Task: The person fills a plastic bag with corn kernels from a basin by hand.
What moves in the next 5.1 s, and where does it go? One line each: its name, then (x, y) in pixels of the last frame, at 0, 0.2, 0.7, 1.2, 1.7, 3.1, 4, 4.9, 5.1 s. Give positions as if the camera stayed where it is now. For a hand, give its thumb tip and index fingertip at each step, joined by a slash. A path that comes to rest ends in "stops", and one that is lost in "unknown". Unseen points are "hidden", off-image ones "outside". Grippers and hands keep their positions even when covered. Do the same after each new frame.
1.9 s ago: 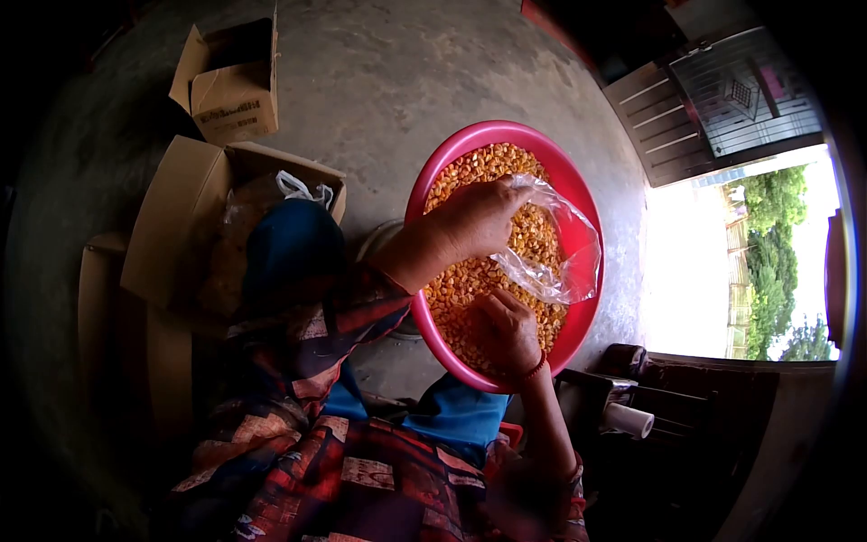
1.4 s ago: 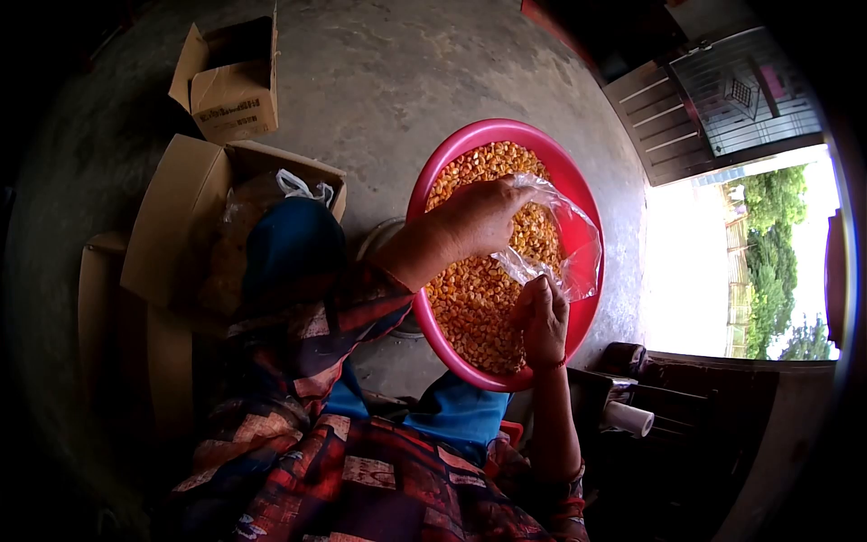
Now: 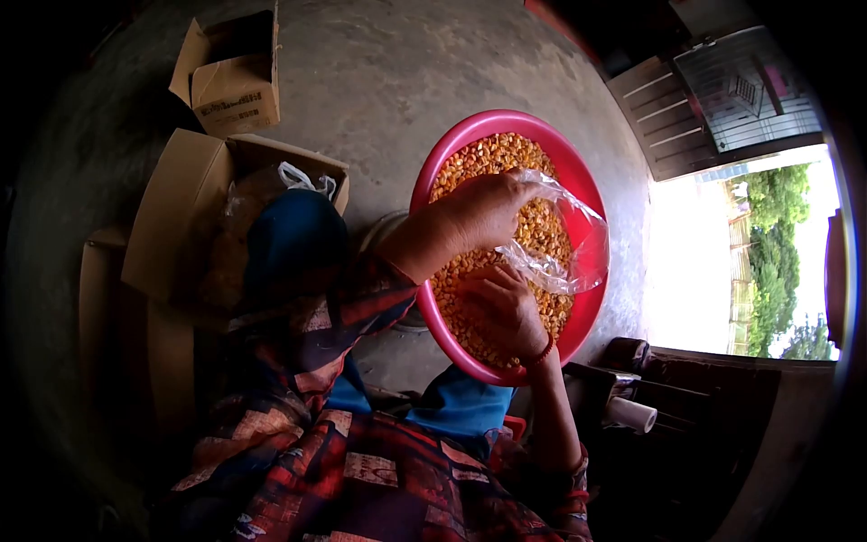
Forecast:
clear plastic bag: (550, 233) (549, 233) (549, 230) (545, 227) (539, 229) (551, 231) (529, 227) (551, 233) (551, 233)
right hand: (470, 302)/(469, 290) (469, 315)/(476, 310) (555, 263)/(541, 278) (590, 232)/(575, 243) (596, 204)/(584, 199) (580, 277)/(565, 286) (576, 188)/(563, 200) (484, 316)/(492, 316) (540, 284)/(528, 302)

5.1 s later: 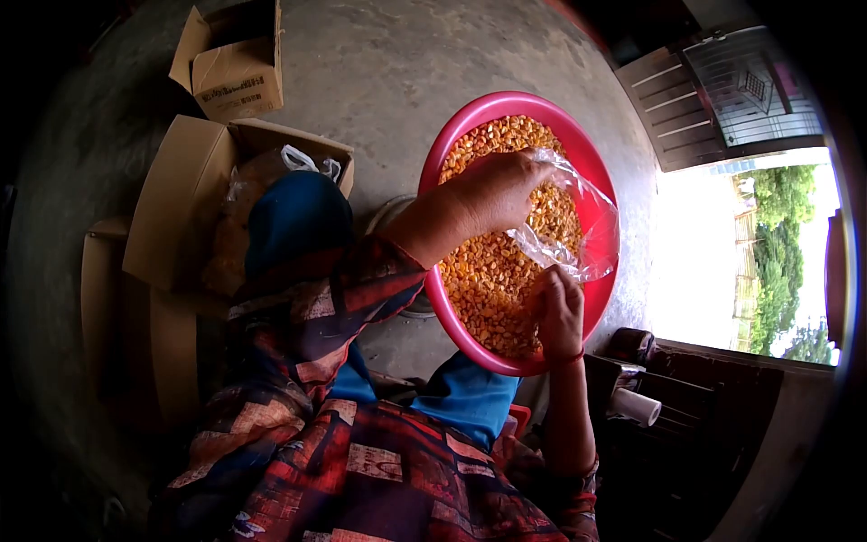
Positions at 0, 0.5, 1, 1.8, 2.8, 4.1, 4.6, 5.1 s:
right hand: (551, 271)/(538, 290) (604, 236)/(587, 258) (597, 187)/(574, 181) (543, 331)/(552, 318) (532, 342)/(543, 331) (529, 343)/(543, 328) (534, 329)/(550, 307) (522, 308)/(531, 305)

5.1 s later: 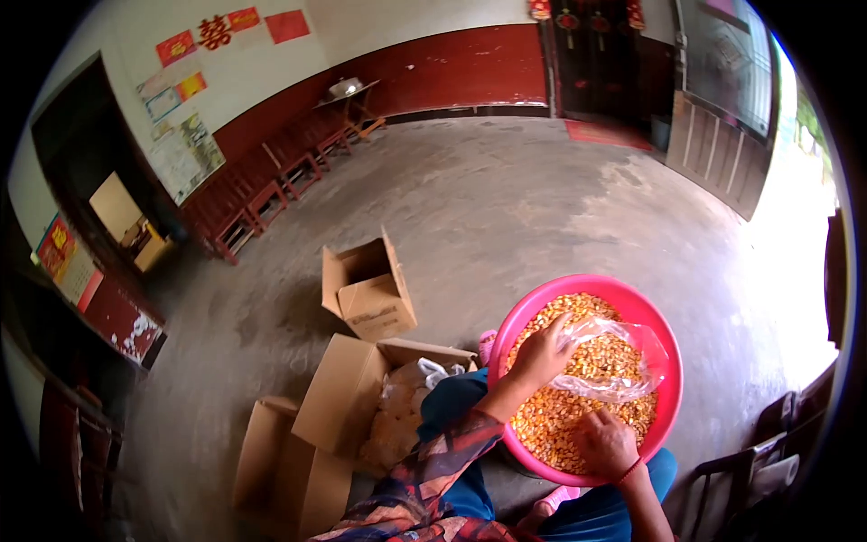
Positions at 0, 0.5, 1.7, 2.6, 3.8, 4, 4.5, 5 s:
clear plastic bag: (608, 359) (609, 361) (612, 352) (600, 358) (589, 359) (605, 344) (595, 353) (597, 354)
left hand: (573, 343)/(568, 314) (574, 341)/(571, 347) (557, 332)/(560, 307) (560, 341)/(561, 336) (548, 332)/(559, 324) (552, 330)/(555, 321) (559, 334)/(560, 325) (551, 321)/(558, 329)
right hand: (580, 434)/(588, 430) (580, 424)/(577, 424) (552, 378)/(546, 388) (515, 423)/(523, 421) (596, 326)/(586, 332) (561, 394)/(551, 400) (512, 418)/(511, 407) (518, 412)/(520, 412)

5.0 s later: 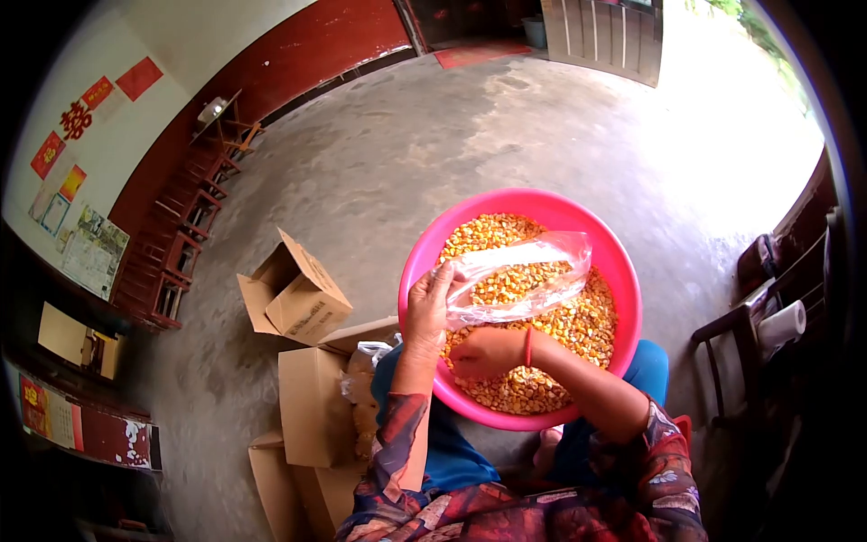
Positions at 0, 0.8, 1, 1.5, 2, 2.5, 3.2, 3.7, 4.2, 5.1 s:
clear plastic bag: (515, 279) (504, 284) (498, 286) (515, 278) (515, 280) (514, 278) (511, 289) (514, 281) (515, 281) (502, 285)
left hand: (445, 264)/(458, 269) (447, 265)/(459, 270) (443, 265)/(458, 271) (438, 265)/(449, 269) (440, 263)/(451, 273) (465, 268)/(468, 262) (460, 265)/(476, 287) (440, 259)/(457, 276) stops
right hand: (455, 370)/(459, 368) (522, 228)/(515, 243) (508, 238)/(502, 254) (467, 357)/(466, 360) (458, 377)/(465, 370) (458, 363)/(463, 366) (483, 277)/(478, 273) (467, 375)/(454, 370) (460, 378)/(467, 372) (514, 240)/(506, 246)

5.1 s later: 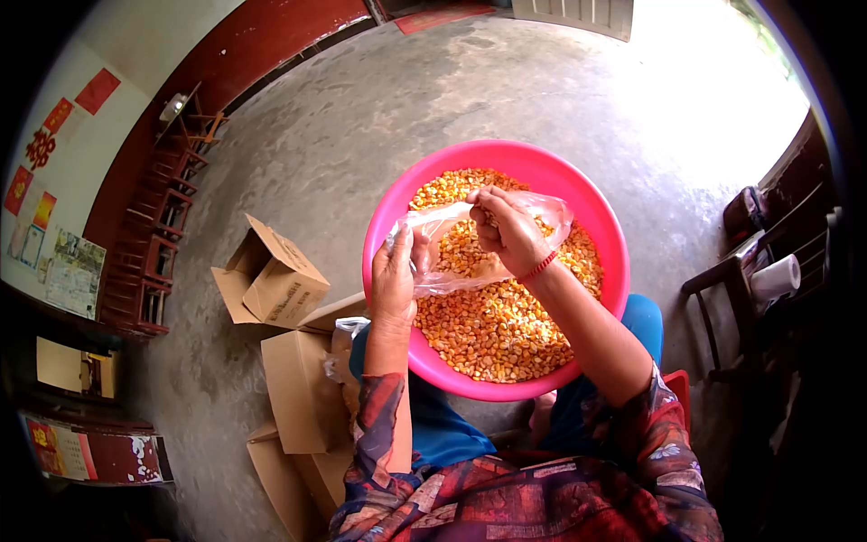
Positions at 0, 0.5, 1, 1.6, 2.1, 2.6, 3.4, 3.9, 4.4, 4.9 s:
left hand: (402, 222)/(423, 236) (400, 226)/(425, 240) (394, 227)/(411, 233) (370, 227)/(387, 231) (383, 224)/(403, 228) (406, 238)/(402, 214) (397, 229)/(404, 225) (404, 231)/(410, 230) (402, 230)/(408, 226) (413, 236)/(413, 227)
right hand: (481, 194)/(472, 203) (465, 206)/(451, 221) (515, 205)/(506, 194) (528, 174)/(530, 169) (561, 180)/(548, 170) (564, 206)/(561, 170) (489, 341)/(493, 333) (467, 325)/(472, 324) (490, 256)/(503, 258) (482, 231)/(489, 238)

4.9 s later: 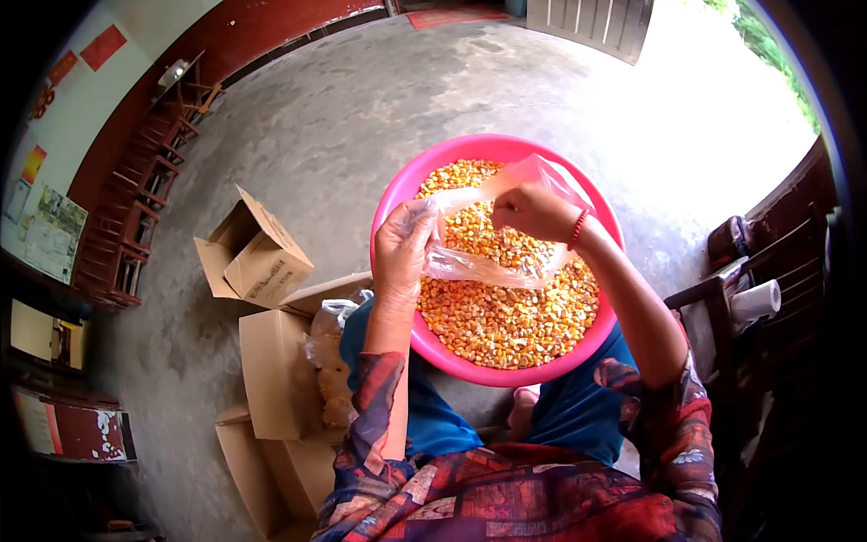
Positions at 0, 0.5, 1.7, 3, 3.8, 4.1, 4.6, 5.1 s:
clear plastic bag: (496, 230) (497, 211) (500, 219) (502, 221) (502, 221) (501, 222) (491, 223) (492, 220)
left hand: (433, 213)/(434, 204) (427, 209)/(433, 187) (433, 215)/(431, 212) (412, 199)/(433, 205) stops
right hand: (497, 218)/(501, 226) (506, 235)/(496, 231) (492, 325)/(494, 324) (453, 332)/(446, 325) (457, 284)/(458, 303) (450, 316)/(465, 337) (501, 187)/(498, 189) (451, 287)/(456, 285)

